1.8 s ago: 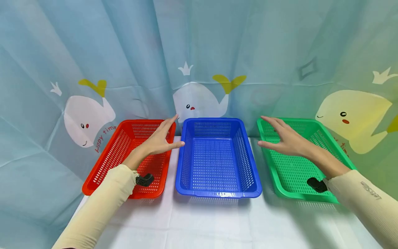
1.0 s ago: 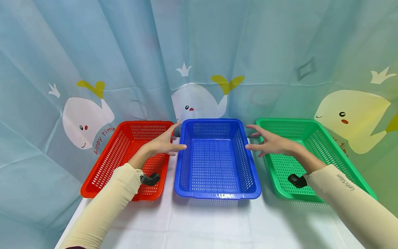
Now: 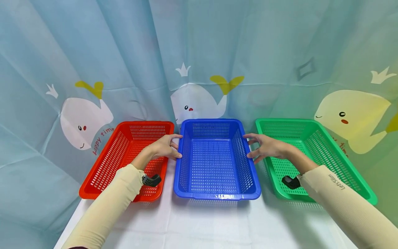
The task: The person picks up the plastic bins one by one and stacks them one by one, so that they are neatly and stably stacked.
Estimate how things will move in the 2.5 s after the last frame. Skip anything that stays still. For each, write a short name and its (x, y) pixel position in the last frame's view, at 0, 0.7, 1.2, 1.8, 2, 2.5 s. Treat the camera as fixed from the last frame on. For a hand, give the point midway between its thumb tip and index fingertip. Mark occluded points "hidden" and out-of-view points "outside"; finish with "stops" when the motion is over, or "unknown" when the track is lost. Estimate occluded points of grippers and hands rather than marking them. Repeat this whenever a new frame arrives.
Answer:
blue plastic basket: (215, 159) (215, 159) (215, 157) (215, 149) (215, 147) (211, 144)
left hand: (190, 147) (190, 147) (190, 144) (185, 134) (184, 131) (178, 128)
right hand: (253, 147) (253, 147) (256, 144) (259, 134) (260, 131) (258, 128)

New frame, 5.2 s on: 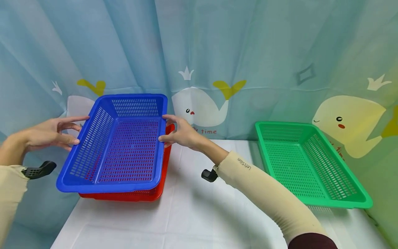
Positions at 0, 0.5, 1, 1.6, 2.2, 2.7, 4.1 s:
blue plastic basket: (121, 144) (124, 148) (127, 152) (129, 154) (131, 157) stops
left hand: (92, 130) (96, 134) (101, 139) (105, 142) (108, 145) stops
right hand: (169, 127) (169, 133) (170, 137) (171, 142) (172, 144) stops

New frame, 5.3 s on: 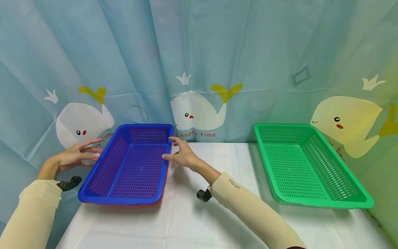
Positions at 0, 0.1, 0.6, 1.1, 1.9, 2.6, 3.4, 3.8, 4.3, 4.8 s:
blue plastic basket: (133, 164) (133, 164) (134, 164) (133, 164) (133, 164) (137, 166) (153, 166) (167, 166) (185, 165) (201, 164)
red plastic basket: (134, 166) (134, 166) (134, 166) (134, 167) (134, 167) (138, 168) (154, 169) (168, 169) (185, 168) (201, 167)
left hand: (109, 148) (109, 148) (110, 151) (110, 154) (111, 155) (115, 156) (131, 157) (144, 157) (162, 156) (178, 153)
right hand: (173, 147) (173, 147) (173, 150) (172, 154) (172, 155) (177, 156) (194, 157) (208, 156) (225, 155) (242, 155)

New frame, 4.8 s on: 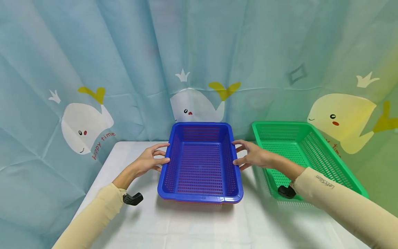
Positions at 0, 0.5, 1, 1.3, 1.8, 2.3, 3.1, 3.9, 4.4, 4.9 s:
blue plastic basket: (201, 163) (209, 162) stops
red plastic basket: (201, 165) (209, 165) stops
left hand: (177, 152) (186, 152) (186, 151) (184, 144) (196, 128) (218, 123) (260, 127) (276, 139) (275, 145) (274, 148)
right hand: (241, 153) (250, 153) (250, 153) (255, 147) (269, 132) (290, 129) (331, 129) (342, 140) (343, 148) (341, 150)

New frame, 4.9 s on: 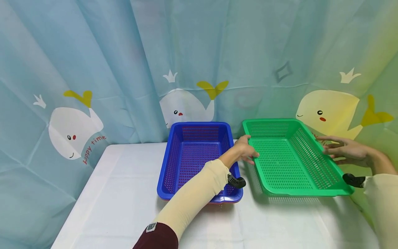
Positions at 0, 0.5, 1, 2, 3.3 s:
green plastic basket: (289, 156) (289, 157) (290, 157) (293, 148) (294, 135)
left hand: (263, 145) (264, 147) (263, 147) (263, 138) (257, 121)
right hand: (327, 145) (327, 146) (326, 145) (335, 138) (347, 120)

